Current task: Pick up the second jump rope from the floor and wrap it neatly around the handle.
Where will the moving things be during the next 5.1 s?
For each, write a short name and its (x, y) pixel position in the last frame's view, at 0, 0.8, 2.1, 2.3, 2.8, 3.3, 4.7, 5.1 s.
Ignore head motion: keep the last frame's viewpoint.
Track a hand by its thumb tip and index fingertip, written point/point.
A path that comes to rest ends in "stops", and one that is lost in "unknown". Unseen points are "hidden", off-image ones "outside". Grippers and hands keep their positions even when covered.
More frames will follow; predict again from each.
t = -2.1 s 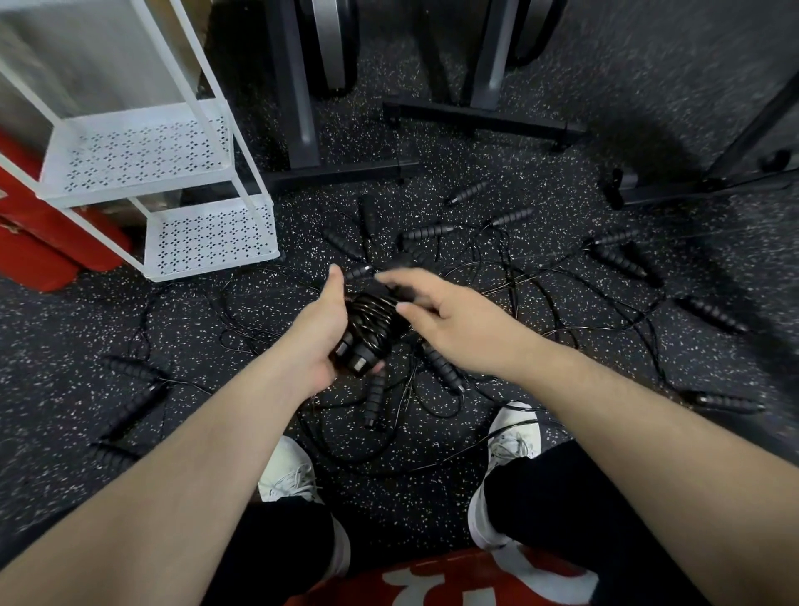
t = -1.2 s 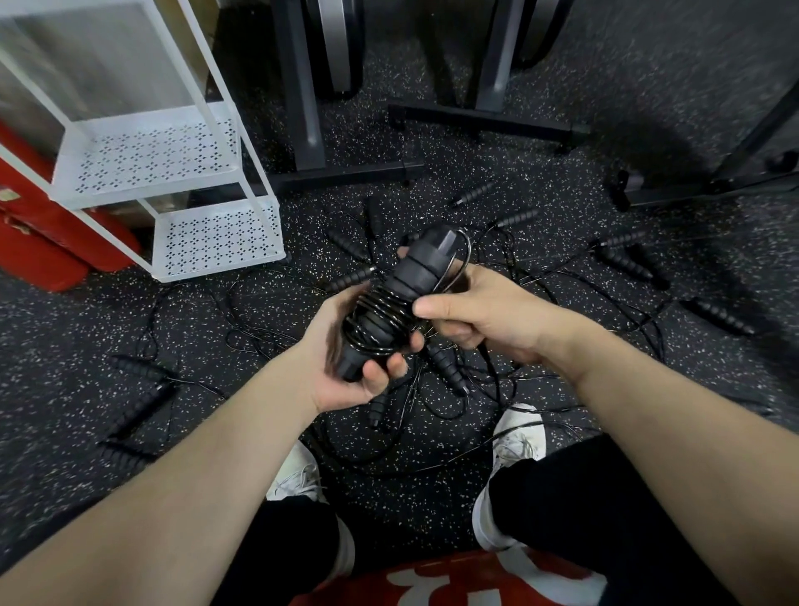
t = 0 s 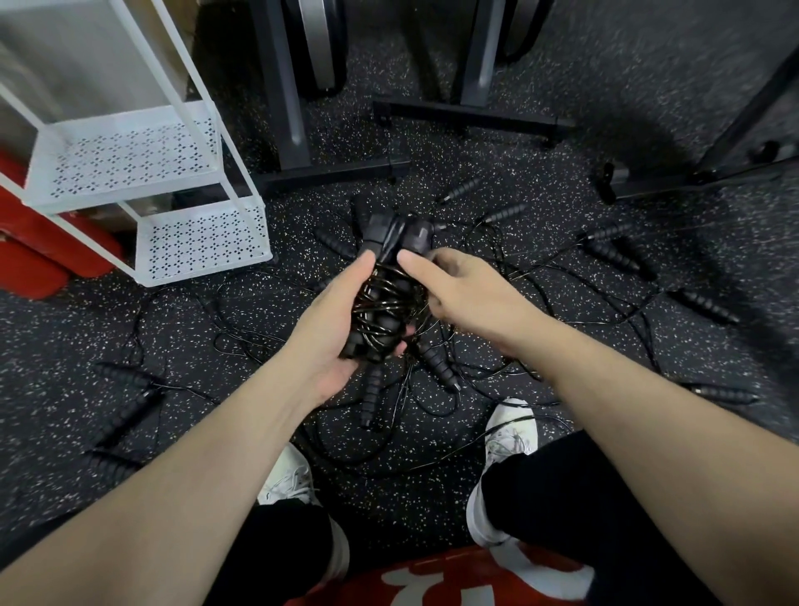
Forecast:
black jump rope with foam handles: (386, 290) (379, 296) (409, 301) (403, 306) (366, 302) (374, 329) (415, 336) (414, 326)
left hand: (378, 254)/(403, 278) (364, 257)/(421, 296) (424, 277)/(417, 279) (408, 279)/(403, 289) (357, 254)/(410, 283) (372, 268)/(433, 308) (407, 275)/(428, 266) (394, 268)/(413, 265)
right hand: (398, 248)/(402, 273) (413, 271)/(426, 295) (383, 267)/(404, 293) (388, 259)/(398, 283) (389, 287)/(393, 243) (384, 320)/(378, 299) (412, 254)/(434, 269) (401, 245)/(439, 229)

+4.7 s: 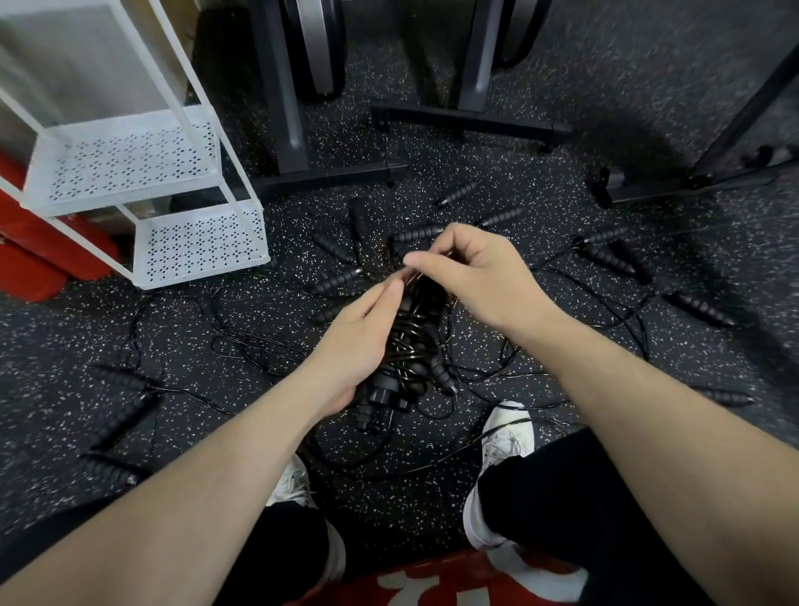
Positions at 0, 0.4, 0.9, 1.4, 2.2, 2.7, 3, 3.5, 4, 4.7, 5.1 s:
black jump rope with foam handles: (409, 337) (409, 328) (400, 314) (404, 294) (407, 297) (406, 299) (401, 303) (412, 311) (405, 305) (399, 286) (419, 295)
left hand: (401, 277)/(422, 268) (389, 271)/(408, 268) (362, 257)/(385, 266) (331, 235)/(357, 235) (361, 262)/(360, 247) (368, 261)/(369, 245) (360, 262)/(371, 239) (363, 267)/(376, 248) (367, 261)/(363, 251) (384, 265)/(380, 265) (392, 265)/(393, 267)
right hand: (406, 257)/(428, 272) (395, 248)/(433, 232) (384, 275)/(382, 291) (388, 264)/(389, 274) (382, 272)/(404, 270) (377, 279)/(400, 269) (379, 284)/(392, 275) (393, 288)/(386, 294) (379, 291)/(385, 281) (386, 303)/(403, 272) (387, 287)/(408, 286)

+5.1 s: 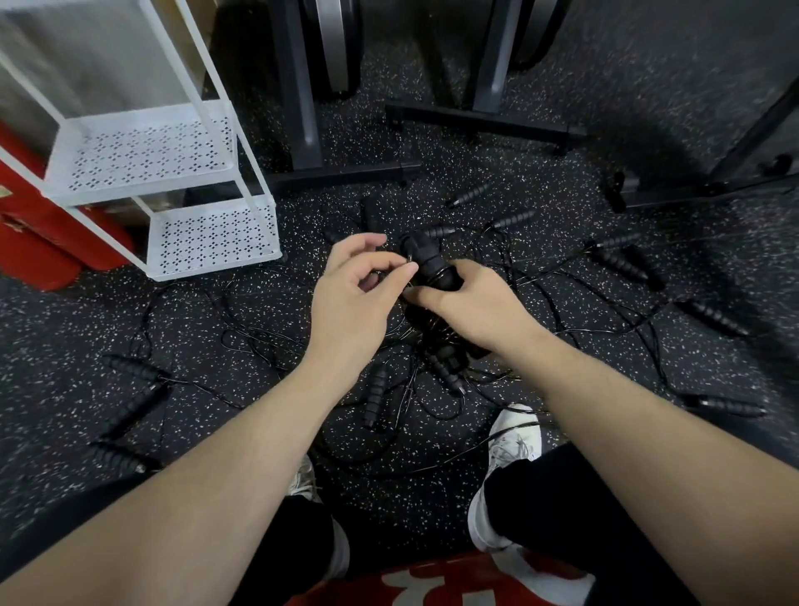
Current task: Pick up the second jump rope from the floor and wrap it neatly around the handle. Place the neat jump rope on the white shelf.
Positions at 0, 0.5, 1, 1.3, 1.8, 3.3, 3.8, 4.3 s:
black jump rope with foam handles: (437, 294) (440, 293) (446, 296) (442, 293) (316, 94) hidden outside outside
left hand: (411, 263)/(413, 264) (426, 270)/(432, 273) (406, 237)/(423, 221) (408, 244)/(394, 245) (404, 198)/(377, 121) unknown
right hand: (405, 284)/(425, 285) (416, 286)/(437, 280) (407, 279)/(425, 277) (415, 246)/(422, 250) (393, 47)/(372, 114) outside outside outside

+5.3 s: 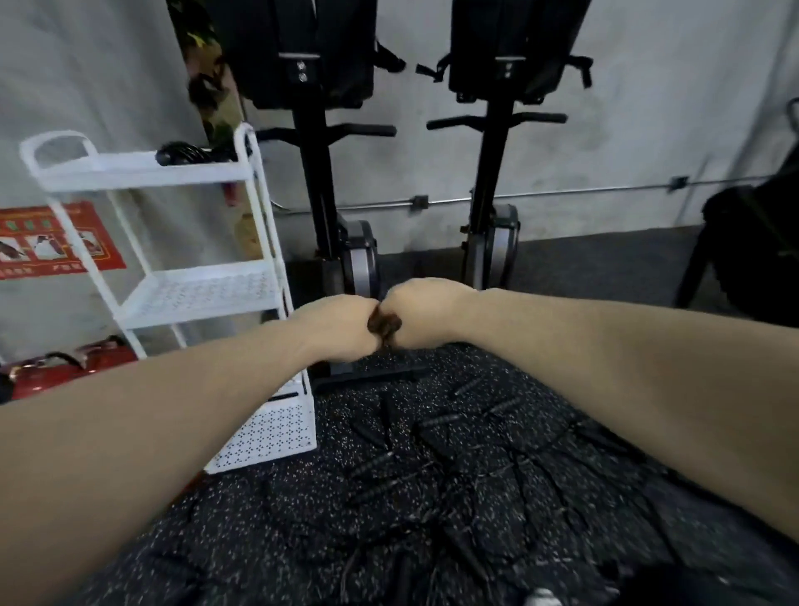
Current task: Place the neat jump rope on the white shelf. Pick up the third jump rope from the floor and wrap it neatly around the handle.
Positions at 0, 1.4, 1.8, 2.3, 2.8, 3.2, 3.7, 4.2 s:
left hand: (378, 335)/(375, 339) (414, 547)/(423, 545) (410, 542)/(412, 536) (428, 550)/(429, 547) (443, 550)/(445, 553) (448, 548)/(451, 550) (438, 471)/(449, 480) (439, 454)/(447, 456)
right hand: (390, 335)/(398, 340) (501, 546)/(493, 547) (478, 538)/(469, 532) (494, 578)/(493, 563) (492, 575)/(489, 574) (473, 547)/(478, 558) (453, 513)/(448, 515) (469, 500)/(467, 503)

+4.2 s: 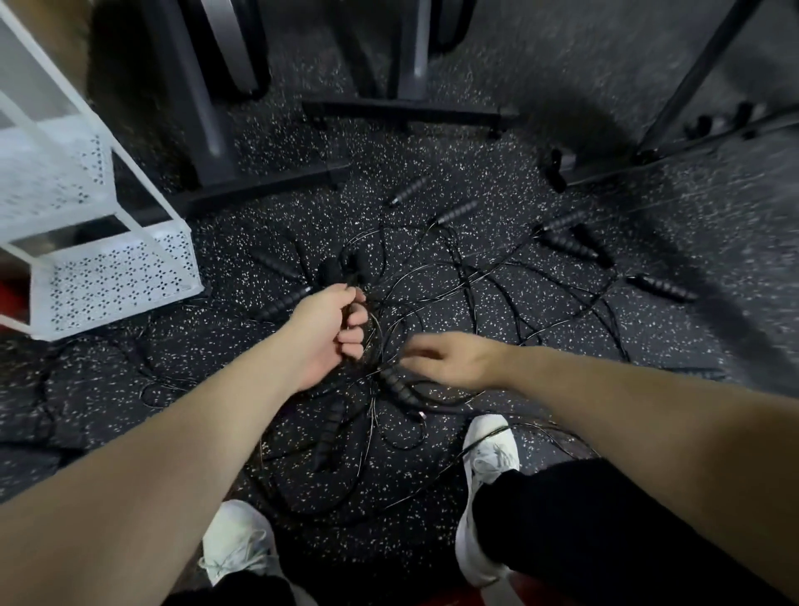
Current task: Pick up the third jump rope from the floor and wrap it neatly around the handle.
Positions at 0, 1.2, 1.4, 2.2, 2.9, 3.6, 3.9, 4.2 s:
black jump rope with foam handles: (360, 312) (479, 341) (480, 335) (418, 439) (510, 439) (577, 552) outside outside
left hand: (352, 297)/(363, 301) (340, 261)/(361, 300) (324, 265)/(347, 304) unknown
right hand: (400, 359)/(399, 357) (482, 230)/(491, 277) (467, 219)/(464, 238) (307, 413)/(330, 473) (500, 168)/(427, 253) (557, 419)/(682, 505) (469, 394)/(654, 528) (519, 311)/(752, 426)

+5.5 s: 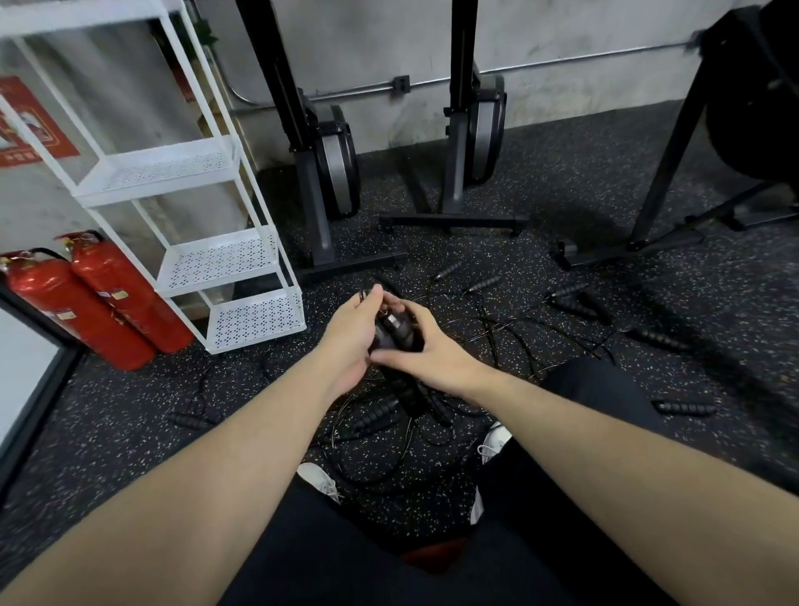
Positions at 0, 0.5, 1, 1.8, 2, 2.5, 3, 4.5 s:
black jump rope with foam handles: (397, 344) (422, 364) (425, 359) (403, 362) (383, 342) (348, 331) (337, 340) (397, 364)
left hand: (381, 288)/(396, 304) (406, 302)/(424, 323) (432, 355)/(435, 346) (401, 363)/(413, 358) (387, 342)/(395, 338) (373, 333)/(370, 333) (371, 360)/(366, 353) (393, 412)/(390, 414)
right hand: (366, 356)/(389, 308) (401, 359)/(406, 344) (407, 335)/(409, 340) (452, 315)/(437, 333) (454, 317)/(453, 327) (420, 344)/(413, 351) (374, 391)/(359, 366) (425, 363)/(444, 369)

